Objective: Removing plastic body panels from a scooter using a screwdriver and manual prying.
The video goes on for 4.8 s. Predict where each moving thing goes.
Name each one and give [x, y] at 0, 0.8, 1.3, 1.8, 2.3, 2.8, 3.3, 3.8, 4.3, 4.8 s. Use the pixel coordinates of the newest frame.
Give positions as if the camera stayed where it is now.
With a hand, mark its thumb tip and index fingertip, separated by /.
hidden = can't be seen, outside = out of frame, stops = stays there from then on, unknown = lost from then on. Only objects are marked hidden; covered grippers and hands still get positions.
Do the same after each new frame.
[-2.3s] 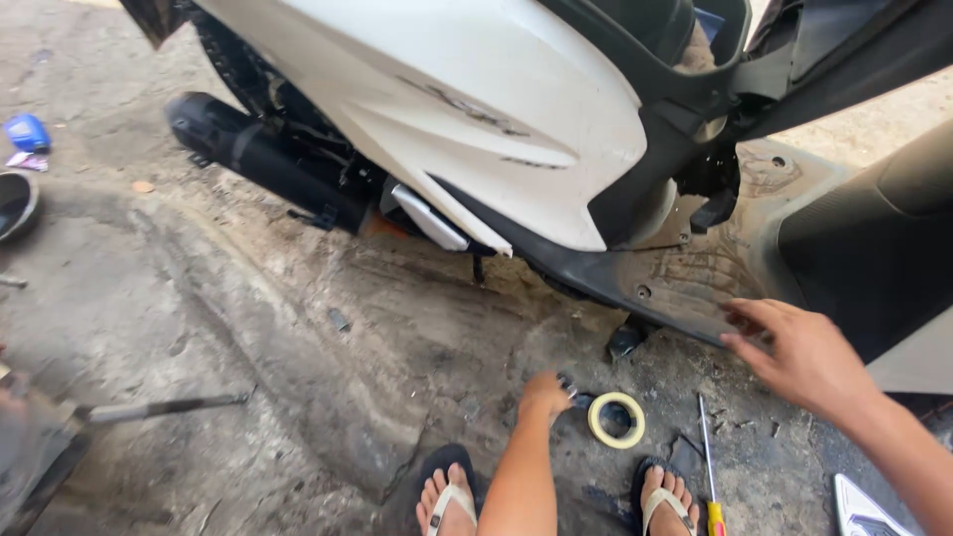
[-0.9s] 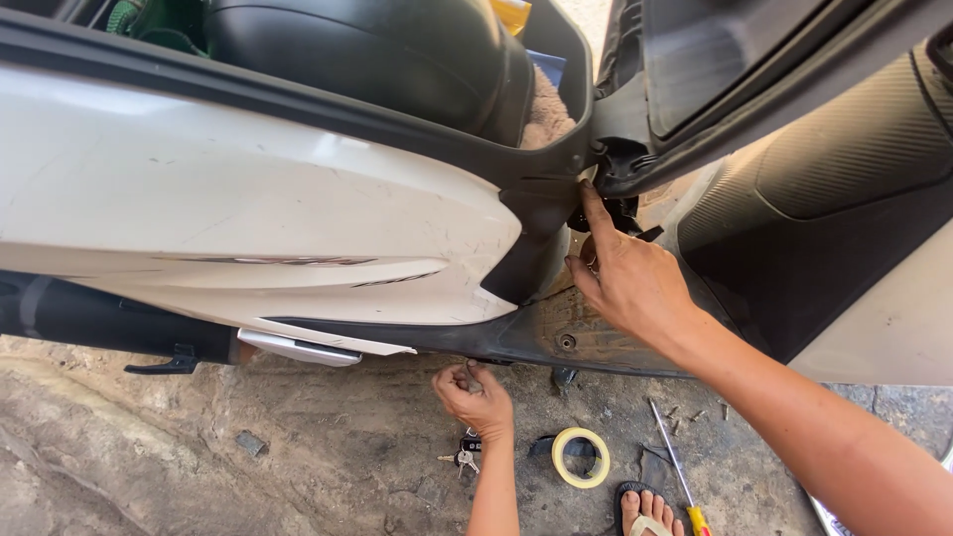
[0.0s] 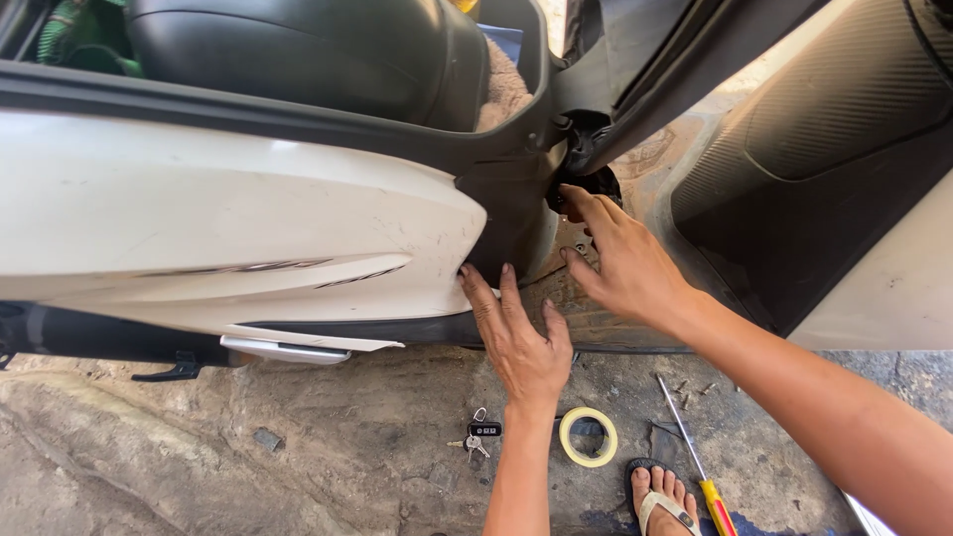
left hand: [546, 303]/[510, 262] [519, 329]/[515, 312] [545, 320]/[541, 306] [495, 348]/[491, 350] [522, 351]/[513, 327] [534, 350]/[527, 327] [672, 371]/[663, 338] [654, 373]/[658, 347] [653, 387]/[659, 369] [626, 378]/[624, 356]
right hand: [567, 253]/[568, 181] [584, 195]/[586, 196] [574, 206]/[587, 200] [585, 218]/[595, 209] [557, 339]/[556, 336] [583, 313]/[590, 306] [812, 256]/[790, 250] [772, 380]/[772, 370] [732, 373]/[732, 336] [727, 353]/[722, 316]

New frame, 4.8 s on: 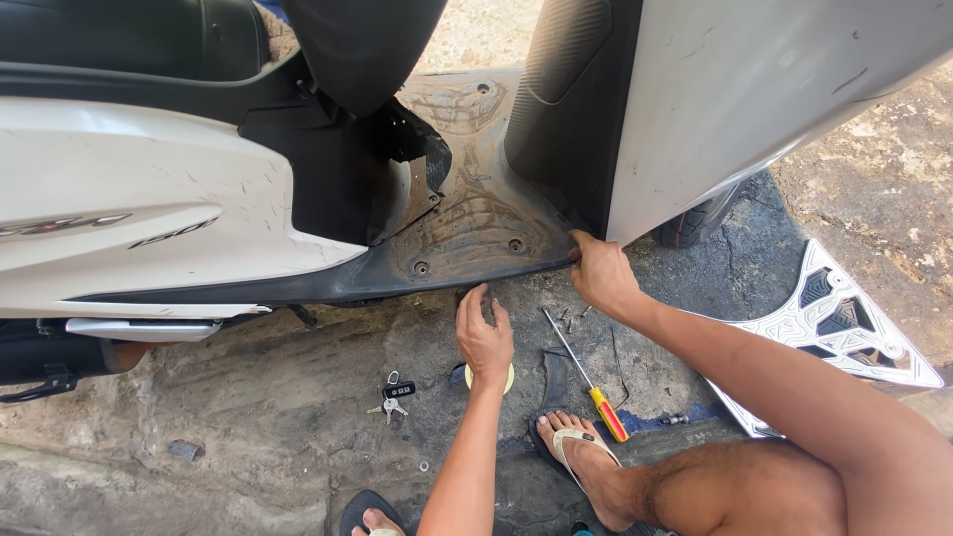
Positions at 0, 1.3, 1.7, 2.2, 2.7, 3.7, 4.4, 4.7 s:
left hand: [493, 304]/[486, 285] [491, 284]/[490, 276] [501, 282]/[504, 276] [548, 277]/[550, 254] [502, 306]/[469, 288] [477, 307]/[463, 292] [456, 311]/[449, 296] [468, 303]/[464, 288]
right hand: [575, 268]/[568, 238] [580, 257]/[585, 264] [567, 266]/[575, 262] [586, 287]/[579, 280] [536, 286]/[524, 261] [491, 285]/[459, 270] [500, 276]/[457, 254] [503, 283]/[475, 257]

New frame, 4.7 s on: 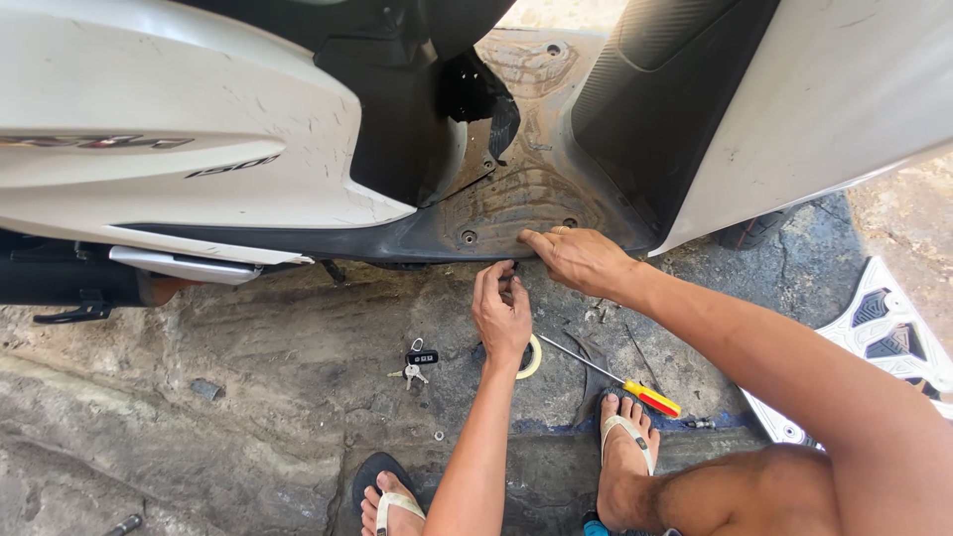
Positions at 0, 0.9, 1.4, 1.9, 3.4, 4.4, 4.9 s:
left hand: [514, 280]/[512, 264] [524, 285]/[522, 268] [535, 268]/[535, 243] [533, 270]/[537, 249] [538, 273]/[541, 255] [557, 262]/[561, 248] [550, 261]/[552, 250]
right hand: [552, 263]/[526, 232] [548, 270]/[551, 254] [567, 262]/[558, 250] [562, 274]/[565, 272] [570, 255]/[532, 217] [610, 257]/[589, 222] [592, 249]/[547, 237]

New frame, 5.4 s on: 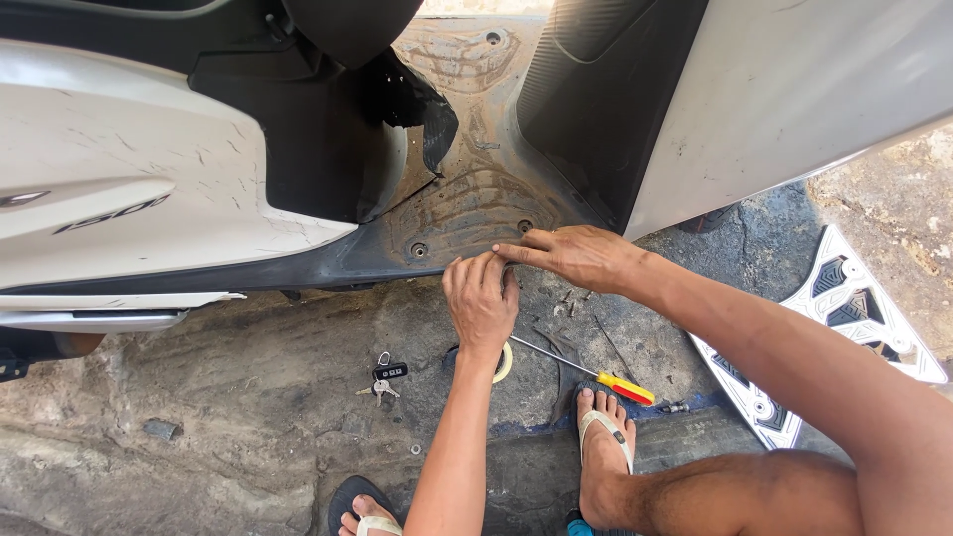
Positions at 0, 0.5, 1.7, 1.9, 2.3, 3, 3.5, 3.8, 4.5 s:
left hand: [506, 274]/[506, 256] [524, 270]/[531, 258] [522, 254]/[522, 255] [522, 257]/[523, 259] [529, 264]/[533, 259] [522, 256]/[522, 260] [526, 272]/[524, 250] [525, 267]/[529, 257] [524, 258]/[526, 259]
right hand: [554, 254]/[498, 244] [571, 259]/[531, 223] [559, 254]/[516, 222] [563, 252]/[530, 229] [558, 250]/[559, 251] [566, 264]/[564, 253] [567, 256]/[555, 252] [588, 254]/[581, 260] [609, 292]/[612, 285]

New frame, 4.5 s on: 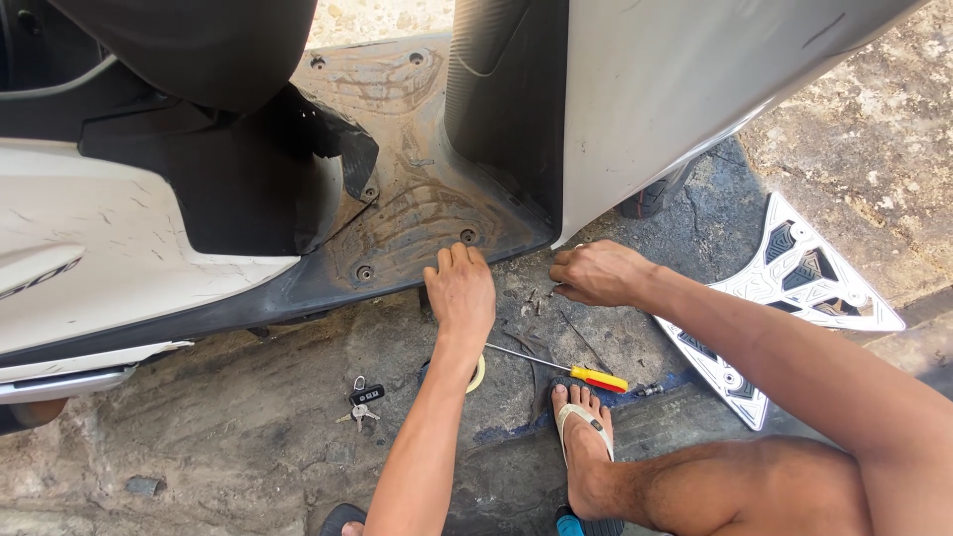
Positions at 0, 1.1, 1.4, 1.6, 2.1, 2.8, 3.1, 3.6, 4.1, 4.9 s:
black curved plastic center cover: [326, 179] [326, 179] [326, 179] [326, 179] [326, 179] [326, 179] [326, 179] [326, 179] [327, 181] [303, 183]
left hand: [474, 266]/[476, 267] [503, 302]/[502, 264] [517, 297]/[518, 280] [521, 325]/[520, 303] [472, 277]/[477, 280] [486, 272]/[492, 277] [478, 306]/[473, 323] [389, 295]/[389, 290] [365, 314]/[360, 312] [364, 310]/[358, 310]
right hand: [561, 287]/[564, 280] [556, 290]/[526, 258] [582, 285]/[583, 278] [570, 302]/[571, 297] [565, 307]/[564, 299] [520, 295]/[526, 291] [496, 277]/[497, 278] [416, 218]/[413, 202] [407, 192]/[410, 193] [325, 242]/[337, 243]

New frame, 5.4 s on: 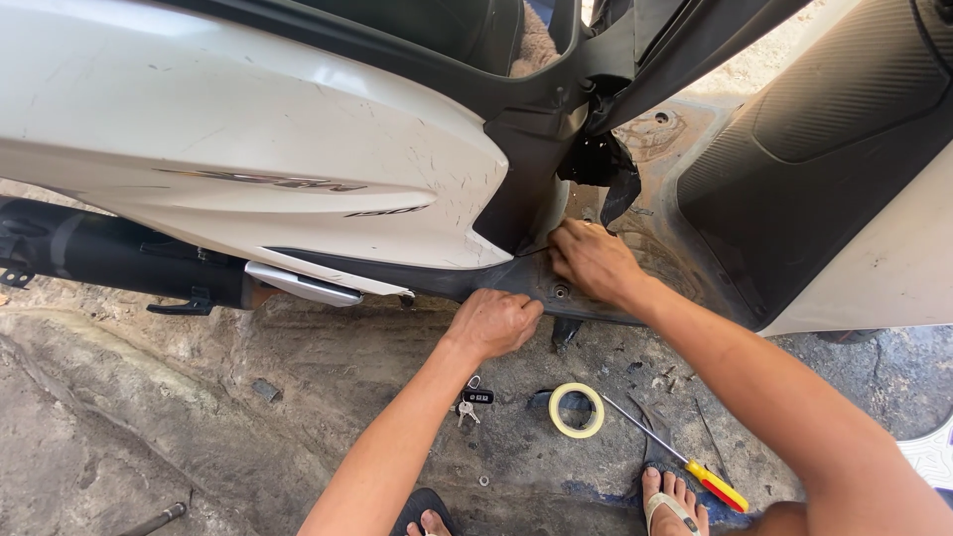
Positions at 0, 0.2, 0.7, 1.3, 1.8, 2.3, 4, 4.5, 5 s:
black curved plastic center cover: [558, 204] [558, 200] [558, 200] [558, 200] [558, 198] [557, 198] [592, 216] [567, 204] [563, 206]
left hand: [530, 317]/[528, 312] [533, 309]/[526, 304] [532, 289]/[530, 284] stops
right hand: [552, 254]/[563, 246] [572, 258]/[577, 256] [583, 268]/[568, 255] [573, 242]/[564, 244] [609, 240]/[606, 228] [585, 216]/[589, 213] [513, 4]/outside [559, 88]/[565, 77] [584, 175]/[605, 184]

